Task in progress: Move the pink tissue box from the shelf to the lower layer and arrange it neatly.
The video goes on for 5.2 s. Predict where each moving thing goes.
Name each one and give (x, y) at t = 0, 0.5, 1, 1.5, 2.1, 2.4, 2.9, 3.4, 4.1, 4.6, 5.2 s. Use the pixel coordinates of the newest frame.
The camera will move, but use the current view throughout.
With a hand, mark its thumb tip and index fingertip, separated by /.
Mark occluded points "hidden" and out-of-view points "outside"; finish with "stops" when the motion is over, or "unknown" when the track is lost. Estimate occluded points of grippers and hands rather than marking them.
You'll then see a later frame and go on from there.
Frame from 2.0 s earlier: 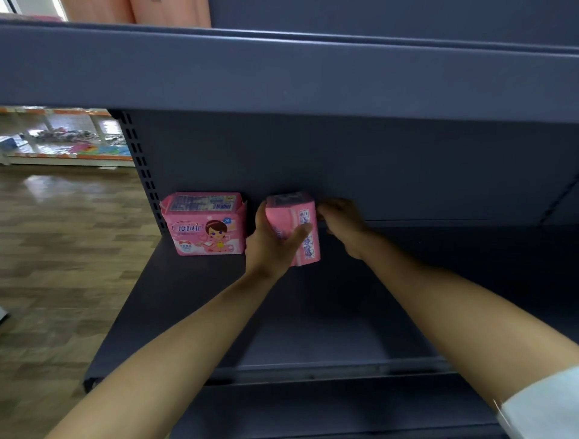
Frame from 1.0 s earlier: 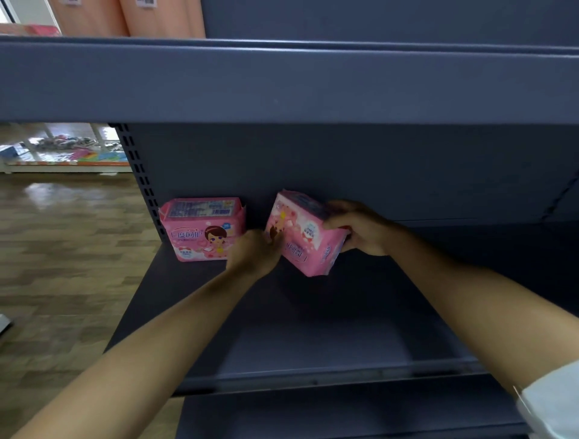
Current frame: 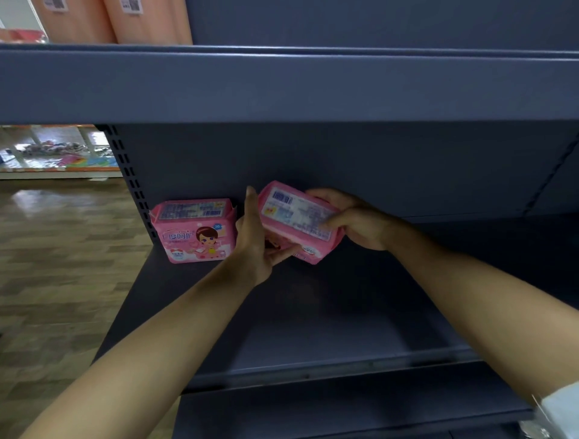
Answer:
pink tissue pack with cartoon girl: (299, 222) (294, 228) (302, 220) (309, 227) (295, 245) (288, 249) (278, 236) (275, 231) stops
left hand: (252, 187)/(279, 208) (255, 207)/(278, 214) (256, 206)/(280, 215) (315, 247)/(316, 256) (272, 233)/(262, 221) (268, 249)/(256, 206) (234, 236)/(216, 193) (226, 231)/(219, 196) (224, 236)/(219, 196) stops
right hand: (318, 229)/(303, 198) (327, 199)/(324, 192) (330, 184)/(319, 208) (296, 202)/(297, 204) (287, 255)/(263, 206) (282, 255)/(260, 209) (277, 242)/(256, 204) (272, 235)/(253, 199) (292, 233)/(283, 194) (293, 230)/(283, 197) (293, 236)/(294, 191)

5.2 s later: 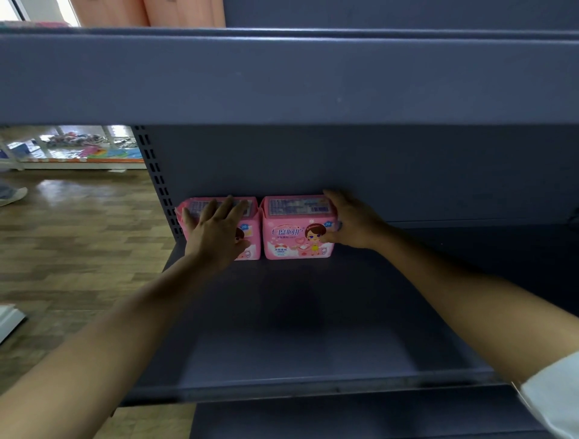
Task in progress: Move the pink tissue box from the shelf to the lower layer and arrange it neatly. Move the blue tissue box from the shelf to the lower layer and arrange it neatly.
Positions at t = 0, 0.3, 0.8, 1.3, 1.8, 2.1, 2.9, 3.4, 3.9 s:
left hand: (249, 235)/(243, 193) (249, 235)/(241, 193) (262, 231)/(245, 188) (377, 228)/(363, 190) (561, 262)/(551, 217) outside outside outside outside
right hand: (320, 238)/(322, 190) (329, 234)/(330, 203) (327, 240)/(332, 202) (404, 243)/(420, 209) (566, 271)/(572, 240) outside outside outside outside

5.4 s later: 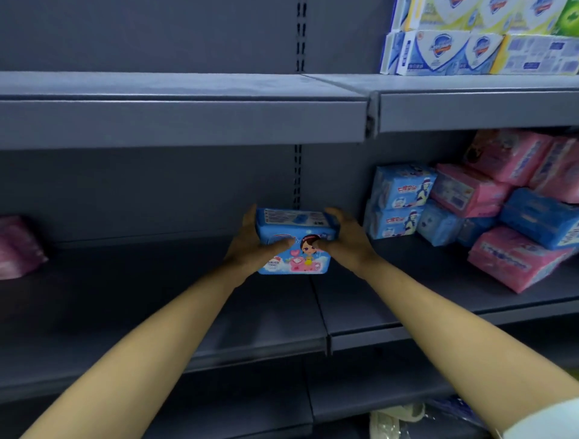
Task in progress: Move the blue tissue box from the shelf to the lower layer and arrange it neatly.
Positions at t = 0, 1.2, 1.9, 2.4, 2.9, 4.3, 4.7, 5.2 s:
blue tissue pack with cartoon girl: (294, 242) (171, 227) (125, 238) (114, 265) (104, 256) (120, 248) (121, 244) (116, 243)
left hand: (293, 244)/(268, 211) (131, 238)/(132, 245) (23, 217)/(64, 233) (62, 251)/(86, 267) (61, 273)/(72, 254) (71, 269)/(62, 254) (73, 265)/(67, 252) (65, 261)/(60, 246)
right hand: (309, 245)/(323, 212) (144, 261)/(164, 242) (130, 263)/(136, 212) (110, 261)/(98, 224) (61, 260)/(74, 223) (95, 253)/(121, 219) (101, 249)/(118, 225) (98, 248)/(118, 226)

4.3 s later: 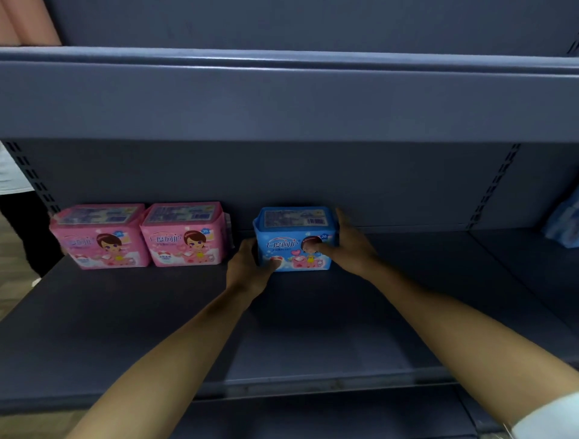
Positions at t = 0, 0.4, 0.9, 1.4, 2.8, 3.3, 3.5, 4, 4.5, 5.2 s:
blue tissue pack with cartoon girl: (295, 239) (292, 234) (284, 232) stops
left hand: (277, 259)/(261, 242) (274, 255)/(263, 240) (267, 250)/(258, 234) (268, 247)/(257, 232) (319, 264)/(311, 235) (431, 273)/(421, 240) (484, 277)/(471, 246) outside outside outside
right hand: (311, 245)/(325, 211) (308, 240)/(315, 216) (300, 239)/(309, 217) (299, 236)/(306, 212) (341, 263)/(349, 243) (448, 273)/(454, 250) (500, 276)/(499, 259) outside outside outside

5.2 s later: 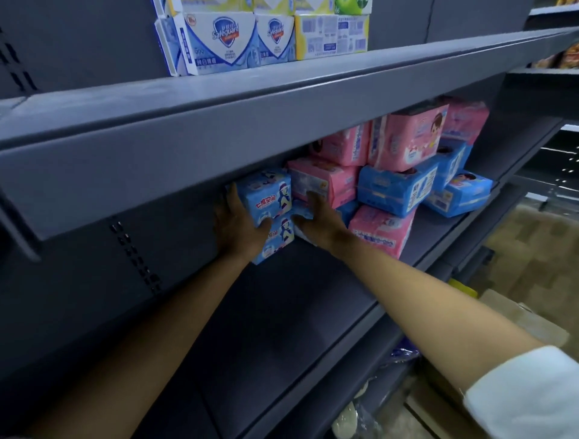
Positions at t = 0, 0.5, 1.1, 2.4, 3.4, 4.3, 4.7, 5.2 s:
small light-blue tissue pack with red lettering: (265, 193) (262, 195) (233, 212) (63, 354) outside outside (1, 387) outside
left hand: (269, 219)/(229, 184) (266, 216)/(229, 190) (230, 228)/(194, 211) (58, 373)/(71, 363) (9, 429)/(4, 391) outside outside outside
right hand: (294, 213)/(306, 192) (286, 204)/(283, 183) (257, 209)/(259, 201) (46, 360)/(59, 321) outside/(7, 357) (5, 408)/(32, 355) (10, 407)/(47, 359) (1, 411)/(30, 363)

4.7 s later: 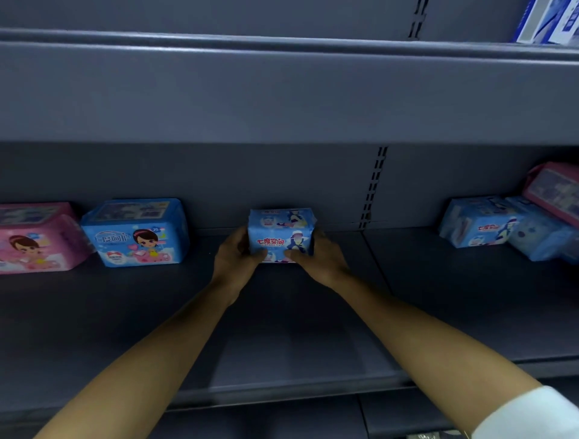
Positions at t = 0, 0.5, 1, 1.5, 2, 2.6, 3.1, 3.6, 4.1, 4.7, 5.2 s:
small light-blue tissue pack with red lettering: (281, 235) (272, 233) (316, 224) (349, 226) (348, 227) (345, 226) (338, 226) stops
left hand: (265, 253)/(260, 230) (262, 254)/(245, 227) (302, 245)/(287, 216) (334, 245)/(323, 215) (335, 245)/(323, 217) (331, 243)/(321, 217) (334, 241)/(312, 206) (425, 252)/(424, 218) outside/(556, 237) outside outside
right hand: (287, 250)/(302, 233) (276, 250)/(290, 231) (322, 242)/(335, 219) (357, 241)/(372, 215) (358, 240)/(370, 219) (356, 241)/(367, 222) (370, 248)/(386, 223) (456, 252)/(457, 236) outside outside outside

